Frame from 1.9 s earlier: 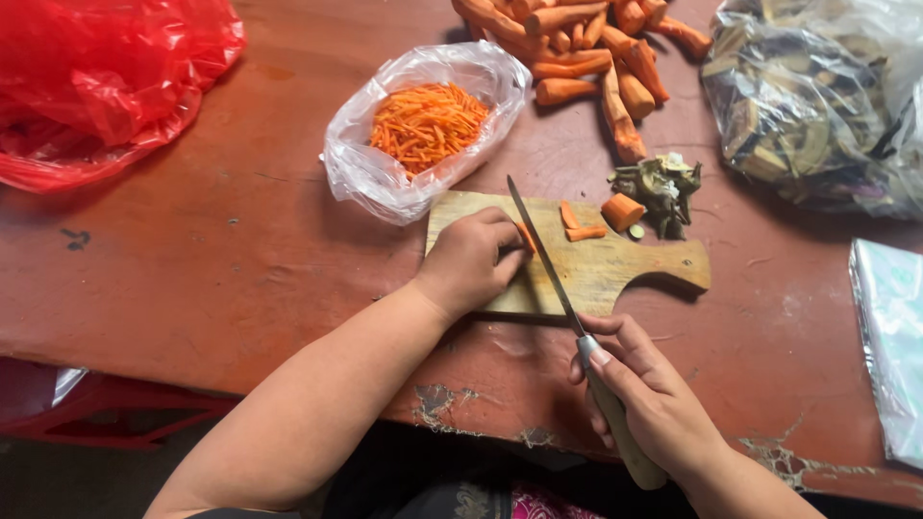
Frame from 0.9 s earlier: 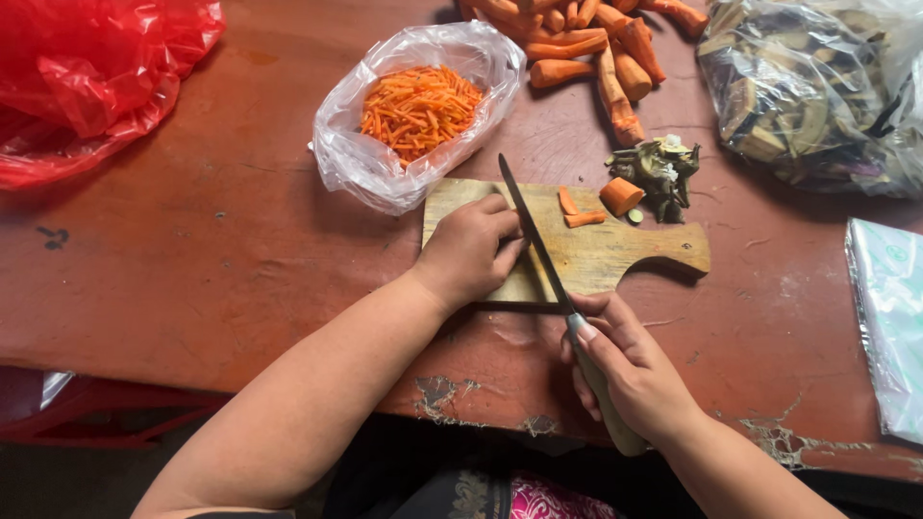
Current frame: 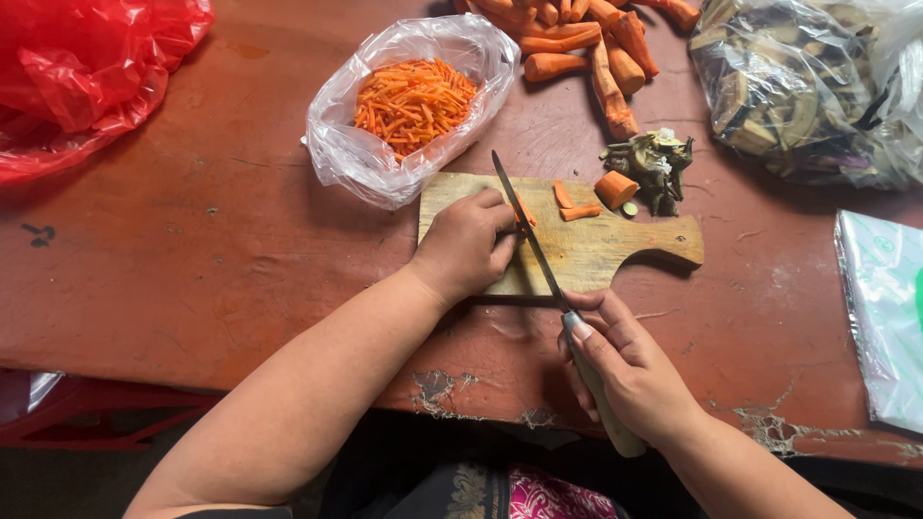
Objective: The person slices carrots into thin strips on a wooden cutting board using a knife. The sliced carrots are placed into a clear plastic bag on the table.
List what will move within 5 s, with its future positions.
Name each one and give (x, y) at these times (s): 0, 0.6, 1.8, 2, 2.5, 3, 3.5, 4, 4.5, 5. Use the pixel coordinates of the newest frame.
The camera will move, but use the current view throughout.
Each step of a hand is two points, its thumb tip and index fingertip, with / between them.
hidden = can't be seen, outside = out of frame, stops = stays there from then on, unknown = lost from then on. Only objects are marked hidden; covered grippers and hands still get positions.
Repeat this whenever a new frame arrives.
wooden-handled knife: (562, 304) (559, 299) (558, 289) (557, 293) (556, 293) (545, 273) (565, 286) (568, 289) (573, 288) (564, 294)
left hand: (514, 239)/(518, 226) (514, 239)/(515, 228) (515, 242)/(518, 229) (515, 241)/(519, 229) (513, 244)/(516, 231) (515, 244)/(513, 234) (514, 233)/(511, 224) (510, 232)/(511, 214) (500, 232)/(490, 219) (517, 244)/(510, 235)
right hand: (581, 330)/(561, 304) (577, 324)/(558, 297) (573, 308)/(554, 286) (570, 312)/(552, 288) (571, 313)/(552, 287) (558, 289)/(546, 274) (583, 303)/(563, 281) (587, 306)/(565, 283) (590, 305)/(572, 286) (582, 315)/(565, 292)

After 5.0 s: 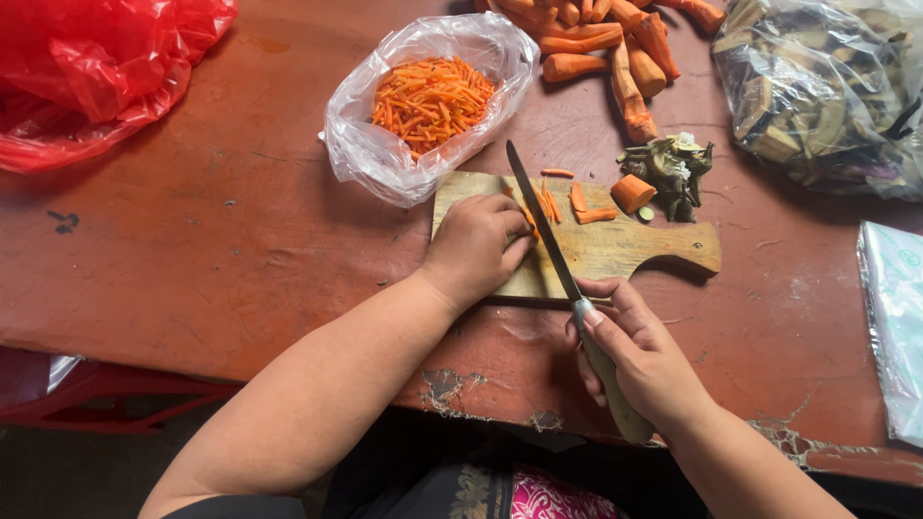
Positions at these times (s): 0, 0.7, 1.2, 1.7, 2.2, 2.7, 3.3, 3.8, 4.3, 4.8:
wooden-handled knife: (574, 294) (569, 296) (569, 282) (559, 281) (578, 294) (574, 300) (581, 293) (570, 293) (571, 294) (561, 289)
flat carrot slice: (531, 225) (537, 229) (532, 225) (538, 229) (529, 216) (509, 205) (526, 221) (529, 227) (528, 229) hidden
left hand: (528, 243)/(521, 233) (528, 238)/(527, 224) (529, 234)/(529, 223) (527, 237)/(530, 227) (532, 241)/(523, 231) (490, 216)/(497, 206) (517, 236)/(515, 229) stops
right hand: (592, 315)/(574, 292) (584, 317)/(566, 295) (585, 302)/(569, 279) (571, 299)/(557, 277) (594, 310)/(577, 288) (591, 319)/(573, 294) (598, 311)/(579, 288) (588, 314)/(569, 293) (586, 315)/(564, 291) (575, 305)/(559, 287)

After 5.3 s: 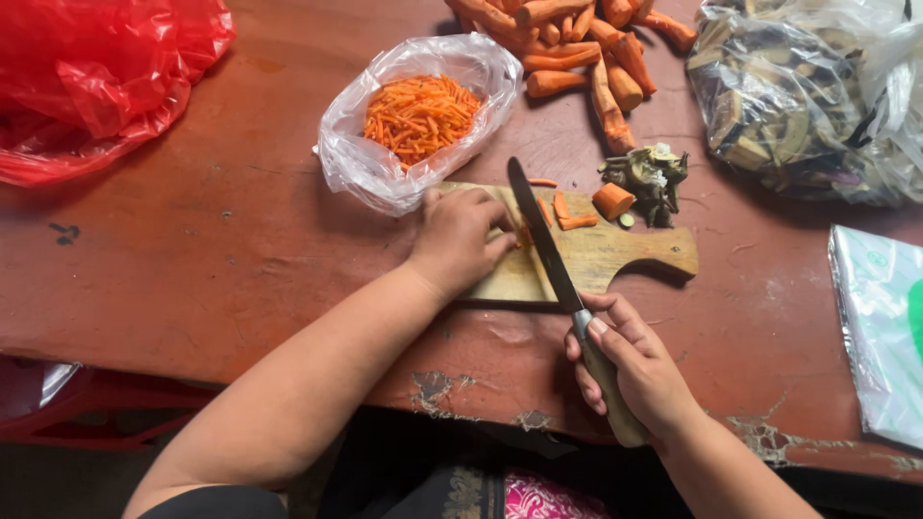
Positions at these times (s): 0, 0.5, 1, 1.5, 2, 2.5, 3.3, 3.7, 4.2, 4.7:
wooden-handled knife: (574, 304) (553, 322) (571, 315) (575, 308) (560, 306) (559, 301) (555, 302) (551, 304) (563, 304) (557, 316)
thin carrot stick: (542, 182) (542, 183) (567, 158) (509, 238) (514, 242) (513, 242) (513, 249) hidden hidden hidden
left hand: (514, 236)/(505, 227) (528, 180)/(530, 169) (551, 170)/(551, 157) (500, 244)/(500, 231) (509, 247)/(501, 239) (508, 246)/(502, 242) (504, 247)/(500, 242) (504, 247)/(498, 242) (506, 250)/(501, 243) (565, 221)/(540, 197)
right hand: (596, 327)/(577, 306) (576, 341)/(555, 319) (593, 333)/(569, 309) (595, 326)/(574, 303) (581, 323)/(558, 302) (579, 318)/(557, 299) (574, 319)/(552, 299) (569, 322)/(551, 301) (589, 320)/(566, 303) (578, 334)/(557, 314)

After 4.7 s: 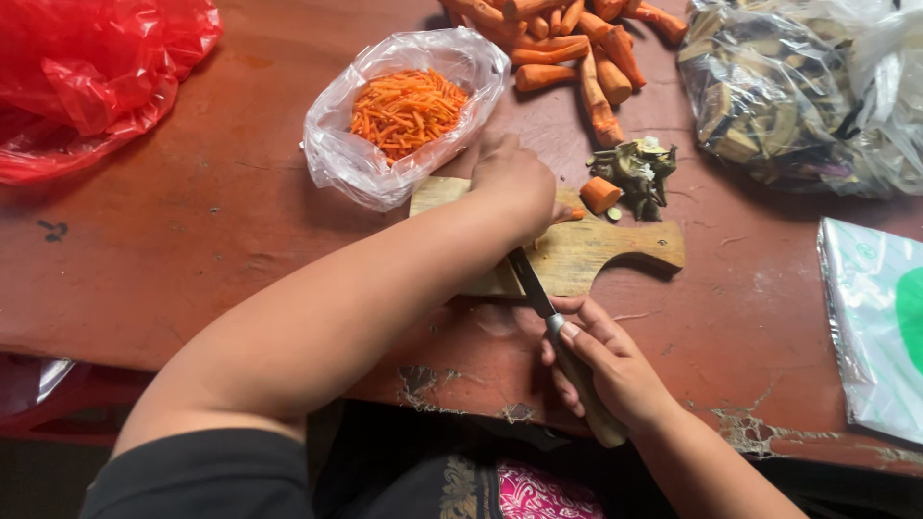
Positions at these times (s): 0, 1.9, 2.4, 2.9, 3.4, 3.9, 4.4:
narrow carrot slice: (571, 215) hidden hidden hidden (481, 243) (485, 238) (494, 253)
left hand: (556, 213)/(530, 189) (535, 224)/(536, 217) (537, 209)/(538, 204) (481, 199)/(482, 192) (476, 241)/(488, 213) (478, 248)/(481, 224) (492, 265)/(488, 246)

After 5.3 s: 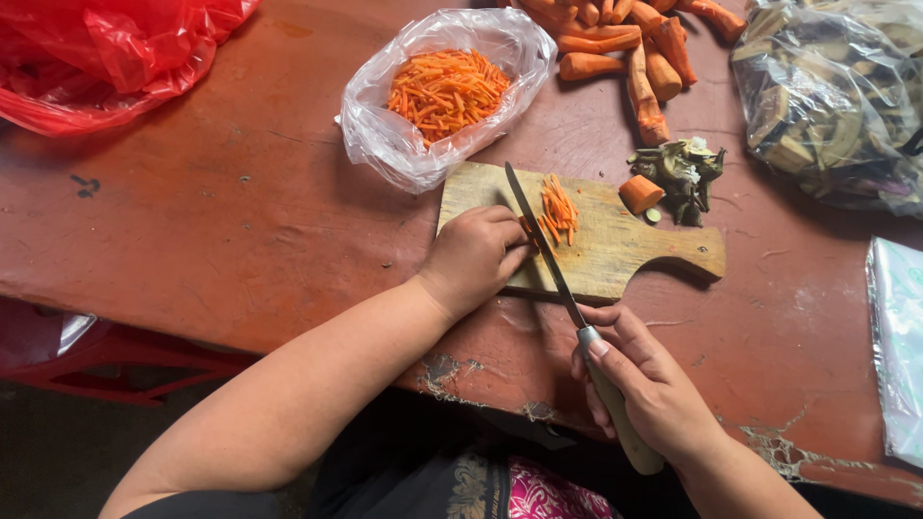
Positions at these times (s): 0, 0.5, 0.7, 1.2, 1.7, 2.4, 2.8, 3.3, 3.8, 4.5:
wooden-handled knife: (578, 320) (576, 301) (575, 308) (566, 286) (575, 308) (576, 307) (566, 286) (573, 306) stops
right hand: (598, 344)/(576, 323) (593, 324)/(573, 303) (593, 332)/(573, 314) (585, 307)/(564, 287) (593, 330)/(571, 309) (596, 328)/(572, 308) (586, 308)/(564, 290) (594, 326)/(569, 304) (593, 316)/(571, 298) (587, 323)/(566, 303)

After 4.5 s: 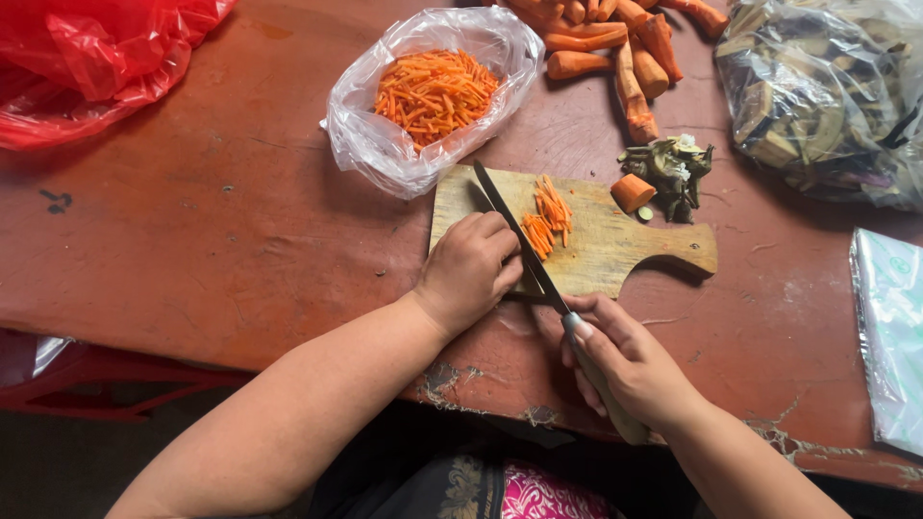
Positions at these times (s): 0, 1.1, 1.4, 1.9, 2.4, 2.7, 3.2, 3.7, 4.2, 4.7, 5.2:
wooden-handled knife: (562, 307) (618, 296) (613, 292) (613, 282) (629, 267) (654, 265) (657, 287) (649, 288) (651, 285) (654, 279) (657, 279)
bunch of thin carrot strips: (545, 219) (545, 219) (546, 231) (544, 226) (543, 222) (533, 221) (554, 221) (558, 224) (563, 220) (469, 22) hidden
left hand: (520, 260)/(511, 253) (535, 270)/(537, 205) (525, 262)/(532, 187) (556, 270)/(581, 219) (526, 264)/(547, 224) (533, 219)/(529, 204) (554, 256)/(560, 200) (560, 238)/(550, 212) (561, 234)/(550, 211) (488, 42)/(466, 26) (461, 26)/(421, 25)
right hand: (582, 329)/(561, 308) (656, 316)/(616, 289) (626, 349)/(613, 298) (619, 339)/(606, 287) (632, 325)/(625, 277) (659, 320)/(653, 270) (661, 334)/(656, 283) (656, 335)/(654, 288) (659, 330)/(657, 286) (663, 322)/(659, 276) (663, 319)/(657, 274)

